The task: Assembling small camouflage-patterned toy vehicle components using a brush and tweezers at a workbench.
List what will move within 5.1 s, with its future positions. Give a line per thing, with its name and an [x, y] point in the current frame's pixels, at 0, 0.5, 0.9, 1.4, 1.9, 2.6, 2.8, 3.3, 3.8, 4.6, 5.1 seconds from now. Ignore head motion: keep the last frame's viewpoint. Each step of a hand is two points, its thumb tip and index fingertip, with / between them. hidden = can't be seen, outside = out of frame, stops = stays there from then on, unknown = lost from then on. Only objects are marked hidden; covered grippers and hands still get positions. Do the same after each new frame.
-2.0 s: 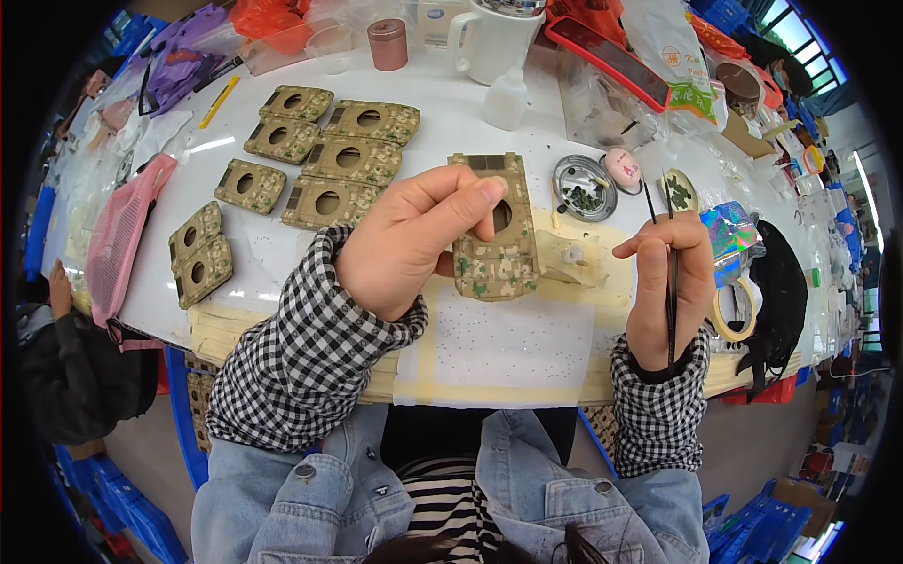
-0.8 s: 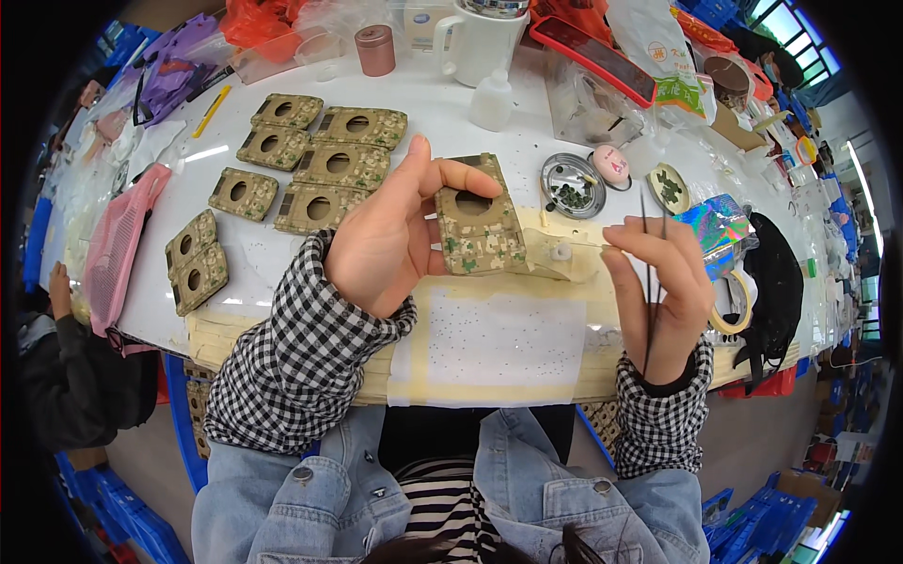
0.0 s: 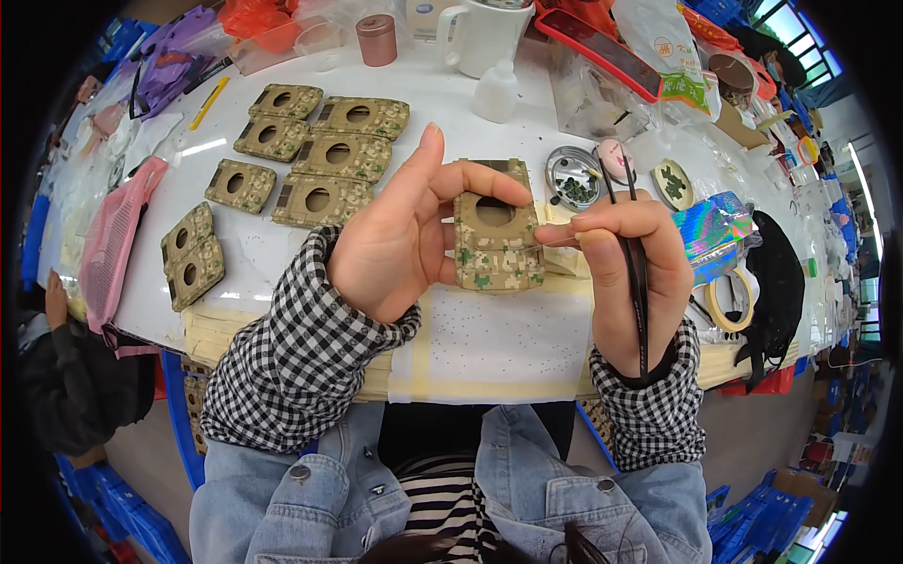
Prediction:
black tweezers: [635, 264] [635, 264] [651, 269] [669, 311] [612, 374] [606, 372] [605, 372] [606, 371] [608, 371] [634, 265] [634, 269]
small thin glue applicator brush: [563, 237] [562, 238] [596, 234] [567, 246] [567, 246] [567, 246] [567, 246] [567, 246] [567, 246] hidden hidden
right hand: [579, 234]/[578, 226] [584, 232]/[582, 222] [615, 232]/[621, 225] [668, 306]/[667, 228] [575, 375]/[573, 361] [567, 367]/[564, 362] [567, 369]/[564, 363] [570, 367]/[565, 363] [573, 367]/[567, 363] [618, 250]/[588, 247] [617, 255]/[588, 246]

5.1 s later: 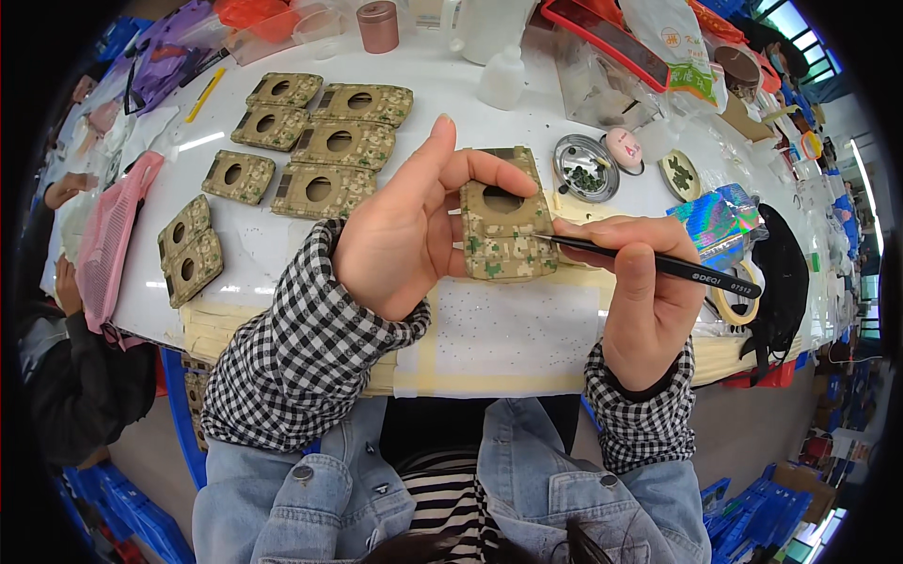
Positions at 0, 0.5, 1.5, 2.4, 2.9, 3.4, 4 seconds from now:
right hand: [634, 247]/[602, 237] [628, 249]/[598, 238] [632, 249]/[602, 238] [611, 257]/[593, 239] unknown

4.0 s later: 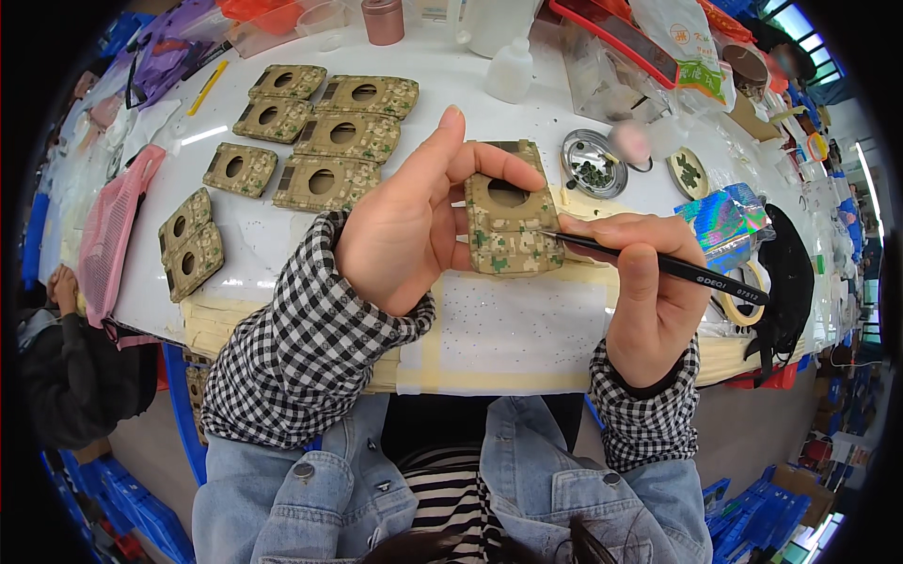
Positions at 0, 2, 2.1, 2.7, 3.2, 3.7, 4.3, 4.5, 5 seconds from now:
camouflage toy tank hull: [512, 210] hidden [511, 211] [501, 202] [499, 202] [507, 231] [508, 231] [511, 234] [490, 208]
black tweezers: hidden [653, 258] [653, 258] [701, 274] [630, 270] [664, 266] [658, 259] [656, 259] [676, 268]
small thin glue applicator brush: hidden hidden hidden [586, 229] [592, 231] [597, 236] [588, 231] [589, 235] [625, 214]

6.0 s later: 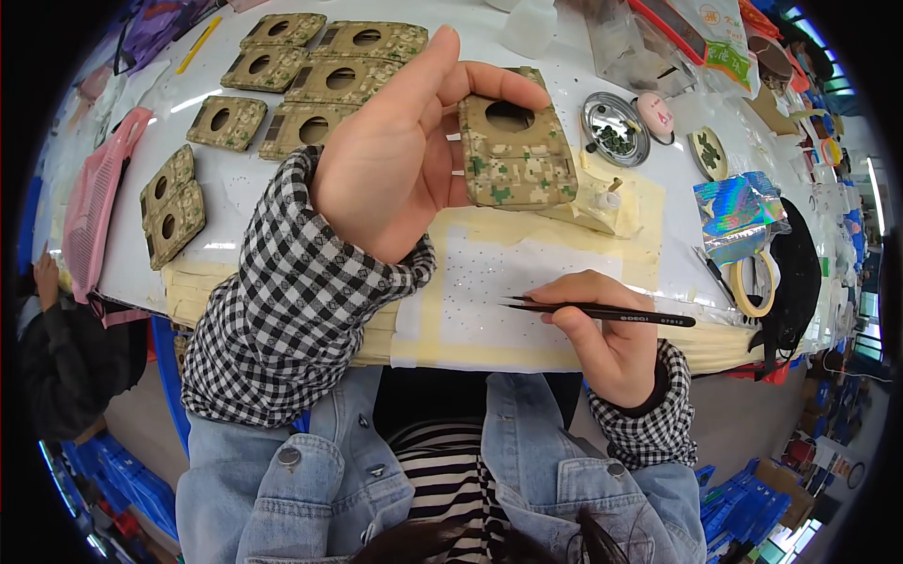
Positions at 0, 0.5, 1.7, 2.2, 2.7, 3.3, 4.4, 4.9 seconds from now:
camouflage toy tank hull: [515, 142] [520, 147] [519, 146] [521, 146] [513, 143] [523, 158] [528, 197] [527, 197]
black tweezers: [600, 310] [583, 298] hidden [585, 296] [625, 294] [739, 220] [707, 240] [707, 239]
left hand: [439, 39]/[530, 100] [438, 42]/[530, 106] [441, 30]/[531, 94] [440, 40]/[528, 102] [440, 38]/[528, 102] [493, 74]/[545, 109] [524, 157]/[570, 140] [522, 156]/[569, 139]
right hand: [549, 317]/[543, 297] [538, 300]/[528, 289] unknown

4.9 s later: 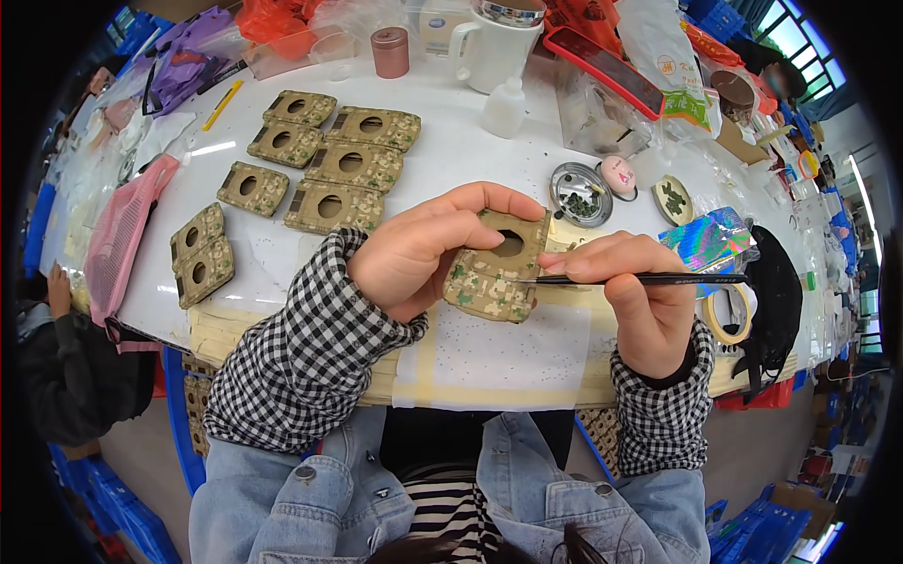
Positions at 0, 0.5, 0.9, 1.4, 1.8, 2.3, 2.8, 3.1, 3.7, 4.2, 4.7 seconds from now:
black tweezers: [634, 279] [634, 279] [632, 279] [631, 282] [632, 279] [631, 282] [633, 278] [631, 281] [630, 278] [632, 278] [634, 305]
right hand: [605, 285]/[573, 270] [608, 286]/[573, 271] [608, 284]/[573, 269] [603, 291]/[572, 269] [607, 283]/[573, 270] [605, 287]/[572, 272] [607, 281]/[574, 270] [606, 281]/[571, 271] [607, 280]/[572, 269] [606, 289]/[574, 269] [586, 331]/[570, 297]

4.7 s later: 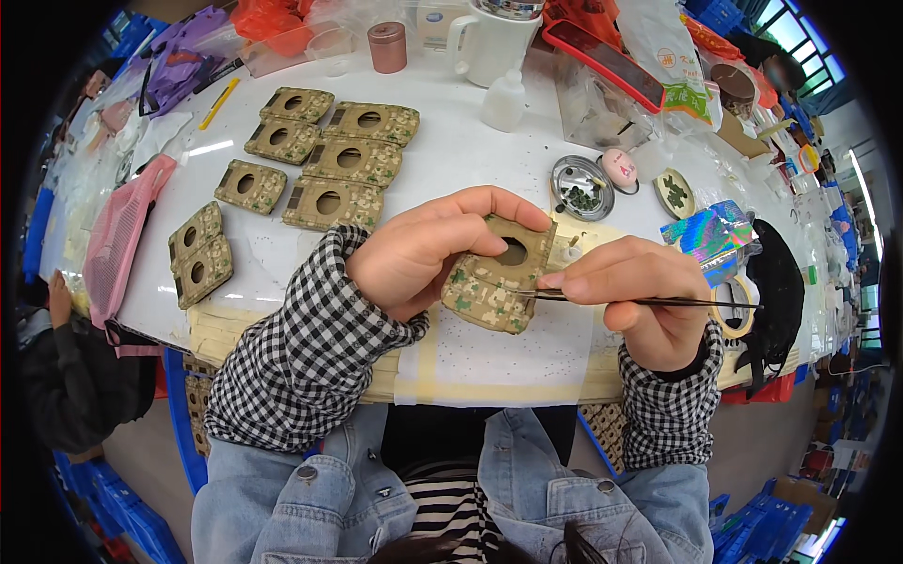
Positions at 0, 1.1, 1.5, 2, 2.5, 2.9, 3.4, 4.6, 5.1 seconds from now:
black tweezers: [639, 300] [638, 301] [640, 301] [641, 305] [637, 327] [635, 327] [635, 329] [633, 334] [631, 337]
right hand: [591, 327]/[575, 292] [587, 325]/[573, 290] [587, 322]/[575, 290] [590, 329]/[578, 293] [585, 359]/[571, 296] [582, 359]/[571, 295] [575, 355]/[571, 293] [590, 367]/[571, 298] [585, 368]/[570, 301]

